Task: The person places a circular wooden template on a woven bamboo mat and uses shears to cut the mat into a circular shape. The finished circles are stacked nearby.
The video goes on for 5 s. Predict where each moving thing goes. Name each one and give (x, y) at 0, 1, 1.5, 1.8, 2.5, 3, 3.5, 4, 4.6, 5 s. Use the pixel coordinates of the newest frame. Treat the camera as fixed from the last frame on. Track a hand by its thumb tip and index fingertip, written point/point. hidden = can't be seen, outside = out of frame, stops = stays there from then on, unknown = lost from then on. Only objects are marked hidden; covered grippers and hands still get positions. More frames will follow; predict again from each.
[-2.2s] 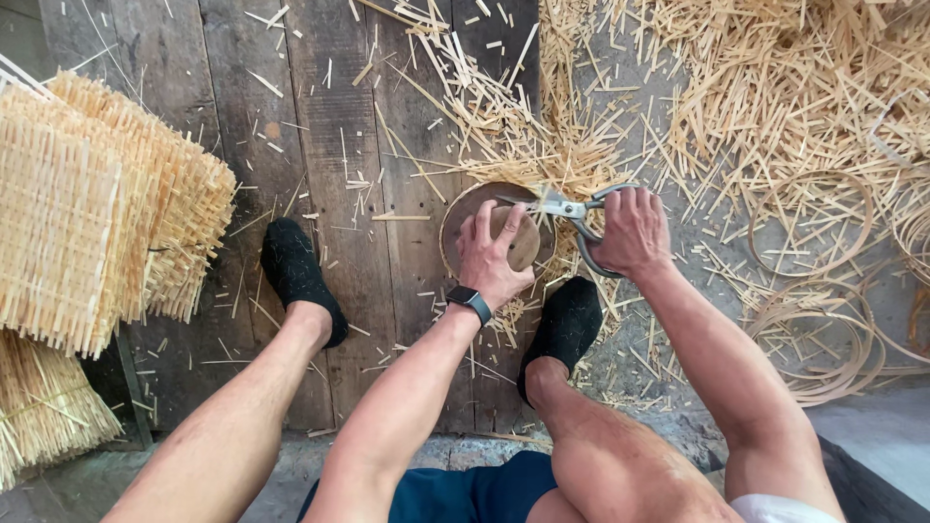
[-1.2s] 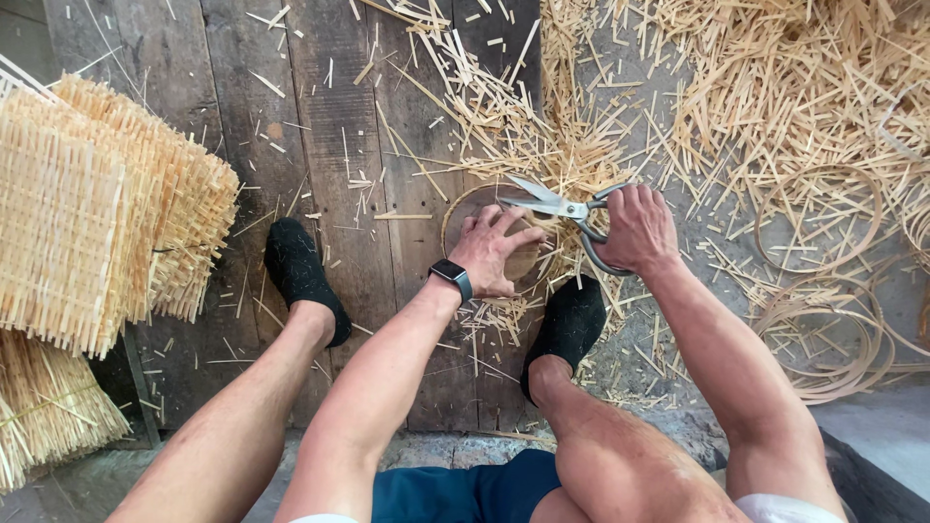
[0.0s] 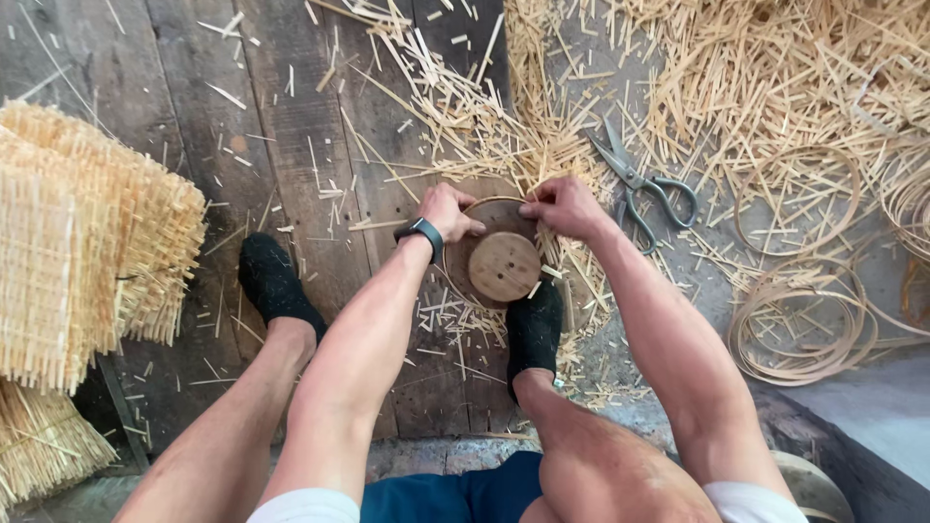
round wooden template: (497, 253) (499, 252) (490, 241) (496, 249) (625, 245) (592, 255) (465, 242) (457, 230) (457, 230) hidden
round rimmed woven bamboo tray: (497, 253) (500, 254) (491, 241) (482, 234) (439, 240) (261, 5) hidden hidden hidden hidden
woven bamboo mat: (32, 273) (32, 273) (32, 273) (32, 273) (32, 273) (32, 273) (32, 273) (15, 261) outside (465, 225)
left hand: (482, 229)/(476, 203) (453, 267)/(450, 276) (482, 286)/(479, 286) (464, 285)/(450, 265) (377, 218)/(391, 231) (298, 157)/(313, 160) (416, 240)/(409, 226) (115, 264)/outside outside (385, 233)/(353, 210)
right hand: (526, 213)/(530, 208) (550, 245)/(551, 249) (540, 257)/(542, 260) (511, 274)/(548, 223) (659, 274)/(630, 234) (622, 279)/(596, 252) (511, 260)/(502, 258) (518, 269)/(510, 263) (523, 264)/(516, 261) (549, 193)/(534, 204)

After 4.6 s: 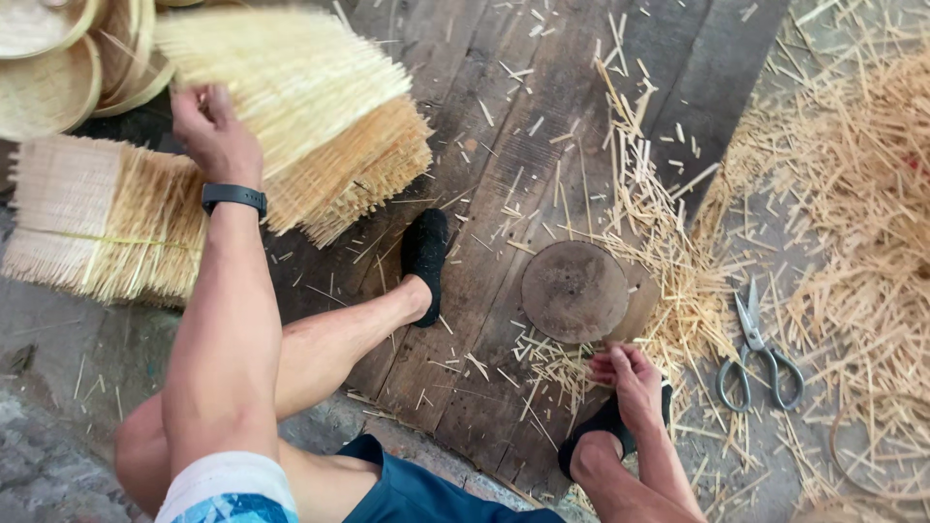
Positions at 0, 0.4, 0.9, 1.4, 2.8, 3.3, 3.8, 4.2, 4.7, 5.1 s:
woven bamboo mat: (283, 84) (586, 289) (584, 282) (588, 282) (600, 297) stops
thin bamboo hoop: hidden hidden hidden hidden (705, 355) (633, 299) (595, 296) (596, 299) (595, 300) (596, 308)
left hand: (216, 80)/(214, 90) (533, 256)/(517, 227) (532, 260)/(504, 229) (534, 258)/(495, 217) (655, 263)/(639, 288) (585, 256)/(580, 248) (549, 271)/(546, 262) (552, 277)/(548, 268) (549, 275)/(543, 268) (550, 285)/(546, 275)
right hand: (616, 346)/(606, 342) (676, 300)/(652, 304) (633, 305)/(639, 296) (655, 315)/(669, 307) (815, 324)/(795, 369) (697, 319)/(705, 315) (648, 314)/(656, 309) (652, 317)/(660, 314) (650, 316)/(659, 314) (658, 320)/(664, 318)

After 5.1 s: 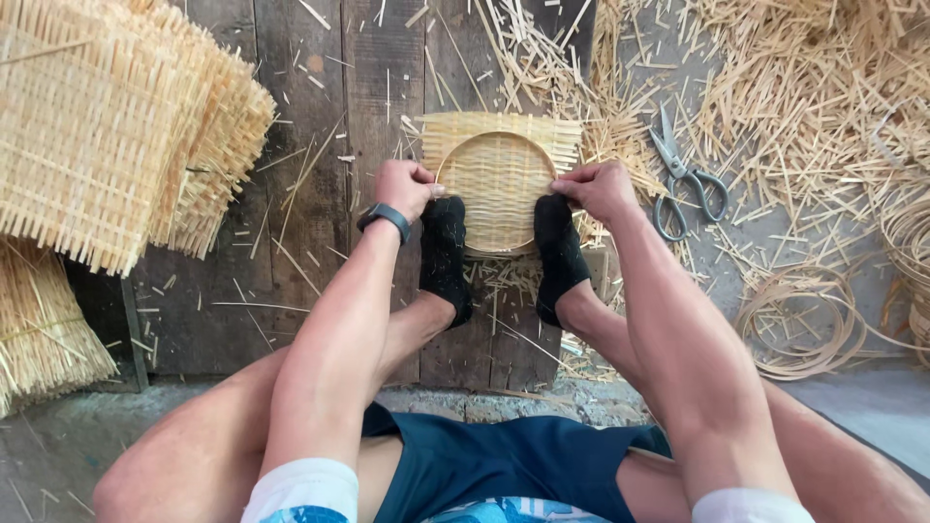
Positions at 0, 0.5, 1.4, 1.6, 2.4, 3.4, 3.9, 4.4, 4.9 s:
large metal shears: (680, 174) (680, 174) (680, 174) (680, 174) (680, 174) (680, 174) (680, 174) (678, 229) (671, 199)
round wooden template: hidden hidden hidden hidden hidden hidden (525, 202) (491, 202) (498, 198)
woven bamboo mat: (498, 183) (506, 175) (502, 174) (501, 172) (499, 177) (503, 184) (518, 208) (491, 205) (499, 203)
left hand: (442, 187)/(433, 179) (509, 126)/(508, 112) (503, 117)/(503, 112) (502, 113)/(497, 116) (493, 112)/(495, 117) (488, 132)/(466, 101) (500, 241)/(522, 238) (524, 213)/(486, 158) (526, 218)/(502, 155)
right hand: (559, 178)/(565, 173) (490, 243)/(497, 232) (493, 237)/(494, 262) (483, 231)/(484, 247) (510, 110)/(505, 109) (579, 73)/(581, 58) (676, 216)/(689, 201) (662, 258)/(673, 257) (656, 209)/(670, 222)

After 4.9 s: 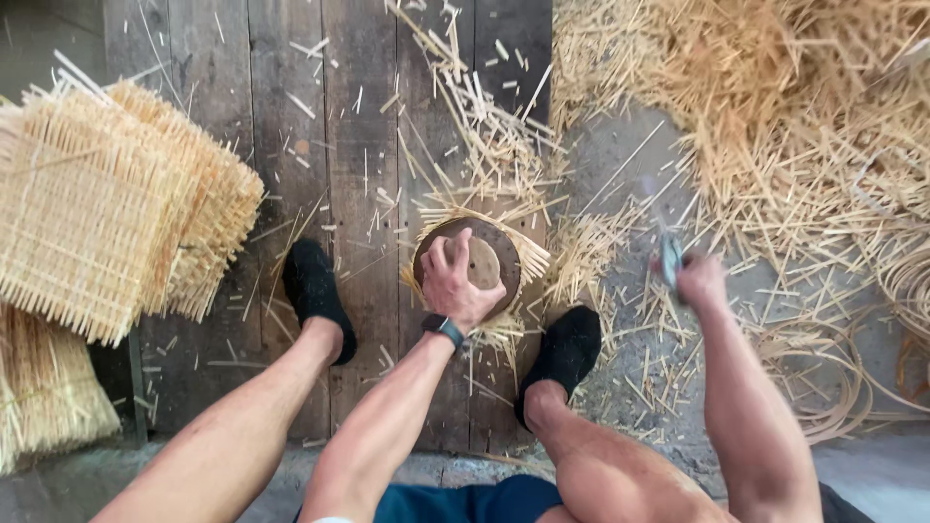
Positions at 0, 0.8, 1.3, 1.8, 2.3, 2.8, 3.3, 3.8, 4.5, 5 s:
large metal shears: (668, 254) (579, 256) (592, 242) (582, 238) (571, 234) (573, 234) (582, 238) (594, 232) (579, 239) (680, 214)
round wooden template: (468, 267) (498, 259) (500, 259) (493, 261) (497, 261) (492, 259) (489, 254) (490, 252) (502, 261) (511, 267)
woven bamboo mat: (472, 270) (495, 257) (499, 258) (492, 259) (495, 263) (488, 259) (489, 250) hidden hidden hidden
thin bamboo hoop: hidden hidden hidden hidden hidden hidden hidden (490, 252) (502, 261) (511, 267)
left hand: (499, 284)/(467, 228) (526, 282)/(494, 220) (507, 303)/(521, 234) (525, 294)/(514, 223) (498, 310)/(531, 245) (505, 299)/(517, 235) (516, 289)/(506, 225) (524, 277)/(496, 214) (515, 295)/(528, 235) (519, 234)/(483, 201)
right hand: (654, 264)/(672, 276) (599, 265)/(617, 257) (599, 254)/(624, 247) (589, 254)/(619, 237) (592, 246)/(613, 231) (592, 240)/(610, 230) (596, 245)/(618, 234) (600, 247)/(625, 239) (582, 258)/(611, 240) (637, 250)/(665, 233)

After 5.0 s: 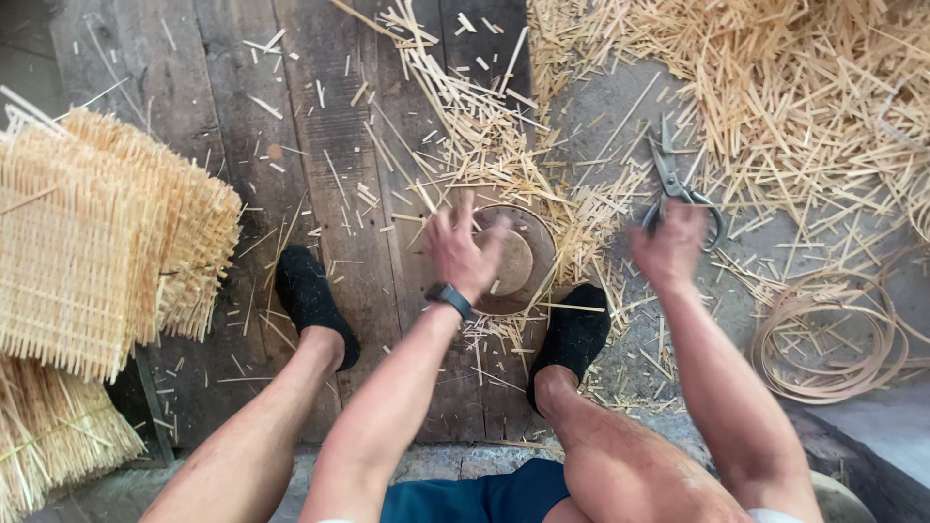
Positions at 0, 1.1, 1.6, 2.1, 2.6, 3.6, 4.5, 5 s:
round wooden template: (503, 259) (503, 265) (497, 237) (529, 251) (592, 245) (534, 252) (489, 230) hidden
woven bamboo mat: hidden hidden hidden (513, 232) (443, 264) hidden hidden hidden
thin bamboo hoop: (503, 259) (502, 266) (497, 238) (513, 235) (443, 264) hidden hidden hidden
woven bamboo mat: (61, 254) (61, 254) (61, 254) (61, 254) (61, 254) (61, 254) (34, 264) (485, 247)
left hand: (508, 224)/(468, 194) (456, 262)/(452, 261) (474, 280)/(480, 278) (497, 268)/(493, 233) (373, 239)/(389, 248) (484, 244)/(492, 245) (59, 257)/(81, 249) (492, 320)/(501, 286)
right hand: (634, 227)/(662, 206) (552, 269)/(556, 268) (532, 274)/(531, 278) (516, 264)/(545, 243) (617, 260)/(572, 253) (584, 255)/(548, 245) (555, 268)/(546, 267) (548, 238)/(545, 232)

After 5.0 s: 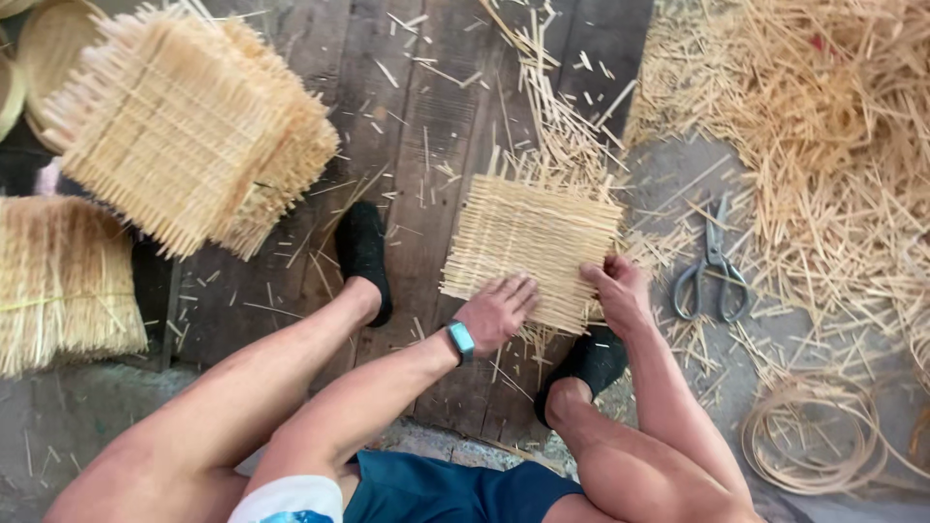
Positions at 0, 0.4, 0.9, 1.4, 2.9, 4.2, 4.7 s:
woven bamboo mat: (532, 253) (525, 248) (536, 222) (553, 236) stops
thin bamboo hoop: hidden hidden hidden (781, 377) (769, 337) (600, 242) (556, 218)
left hand: (523, 320)/(542, 290) (467, 241)/(462, 236) (457, 219)/(446, 198) (436, 184)/(410, 160) (700, 239)/(706, 252) (527, 167)/(534, 198) (489, 189)/(486, 187)
right hand: (589, 261)/(586, 256) (575, 256)/(578, 249) (768, 351)/(810, 368) (720, 361)/(727, 360) (817, 275)/(807, 248) (726, 217)/(690, 251) (624, 231)/(628, 221)

